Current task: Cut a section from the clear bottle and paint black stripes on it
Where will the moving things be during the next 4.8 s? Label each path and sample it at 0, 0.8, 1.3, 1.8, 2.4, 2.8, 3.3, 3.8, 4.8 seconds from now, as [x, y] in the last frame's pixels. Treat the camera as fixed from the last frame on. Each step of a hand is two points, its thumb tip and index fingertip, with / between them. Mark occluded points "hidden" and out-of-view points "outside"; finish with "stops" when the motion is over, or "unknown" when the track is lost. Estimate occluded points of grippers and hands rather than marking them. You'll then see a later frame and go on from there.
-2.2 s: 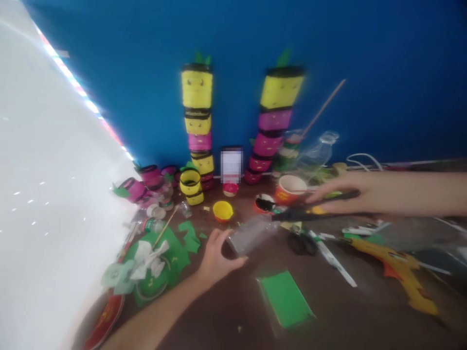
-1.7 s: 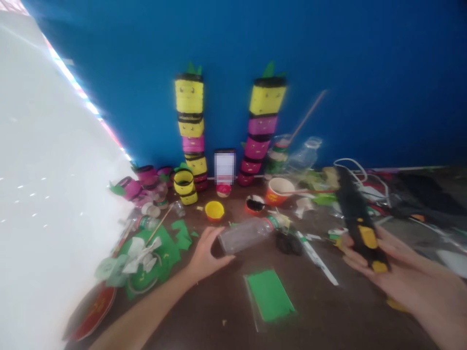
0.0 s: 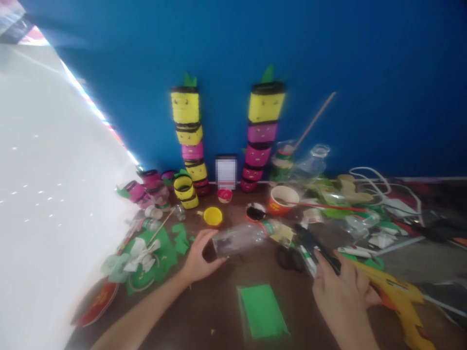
black-handled scissors: [287, 255] [304, 273] hidden hidden [275, 276] [275, 279] [278, 271] [268, 252] [256, 264]
left hand: [223, 256]/[218, 231] [221, 255]/[216, 231] [220, 256]/[216, 232] [220, 256]/[216, 232] [219, 256]/[216, 234] [219, 257]/[216, 236] [219, 257]/[216, 237] [218, 256]/[217, 235] [218, 260]/[219, 240]
right hand: [320, 268]/[312, 254] [314, 283]/[317, 296] unknown

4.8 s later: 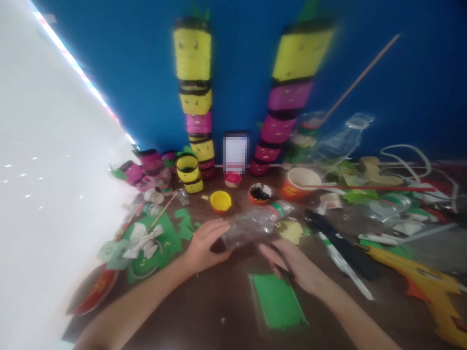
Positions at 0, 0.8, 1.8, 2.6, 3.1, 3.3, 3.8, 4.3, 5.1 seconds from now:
right hand: [259, 244]/[276, 267] [263, 250]/[284, 268] stops

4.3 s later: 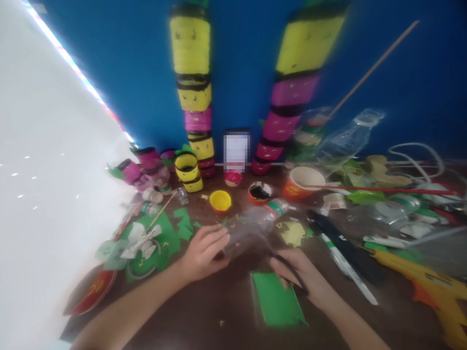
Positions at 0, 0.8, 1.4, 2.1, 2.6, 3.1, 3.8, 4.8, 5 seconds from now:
left hand: [226, 255]/[229, 237] [226, 255]/[229, 236] [221, 248]/[227, 238] [224, 259]/[229, 247] [226, 261]/[233, 253] [222, 255]/[229, 247] [227, 252]/[217, 222] stops
right hand: [265, 259]/[285, 276] [264, 256]/[285, 275] [262, 258]/[284, 276] [272, 260]/[291, 284] [270, 259]/[290, 287] [267, 256]/[288, 280] [261, 260]/[281, 275] [262, 254]/[280, 271] [262, 254]/[279, 270]

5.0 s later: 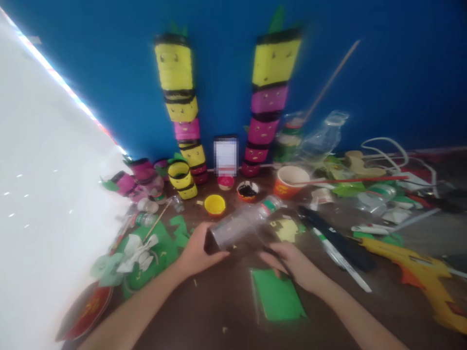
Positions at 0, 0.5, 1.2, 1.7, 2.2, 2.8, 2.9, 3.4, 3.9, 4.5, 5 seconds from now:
left hand: [225, 252]/[216, 227] [226, 252]/[216, 227] [224, 255]/[216, 226] [228, 258]/[217, 228] [225, 260]/[218, 220] [224, 259]/[217, 225] [224, 259]/[217, 224] [223, 257]/[216, 223] [225, 255]/[217, 223] [226, 264]/[220, 229] [223, 259]/[217, 226]
right hand: [258, 253]/[276, 268] [258, 253]/[277, 269] [259, 260]/[275, 269] [257, 263]/[272, 270] [257, 260]/[270, 270] [259, 261]/[271, 273] stops

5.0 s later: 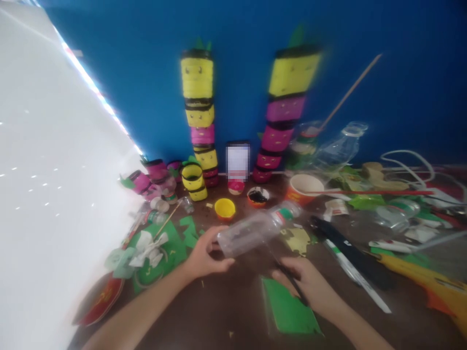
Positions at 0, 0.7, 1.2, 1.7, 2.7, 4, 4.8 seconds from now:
right hand: [268, 270]/[289, 282] [268, 270]/[285, 282] [269, 269]/[286, 282] [274, 267]/[289, 283] [272, 281]/[287, 291] [277, 271]/[296, 291] [284, 275]/[293, 291]

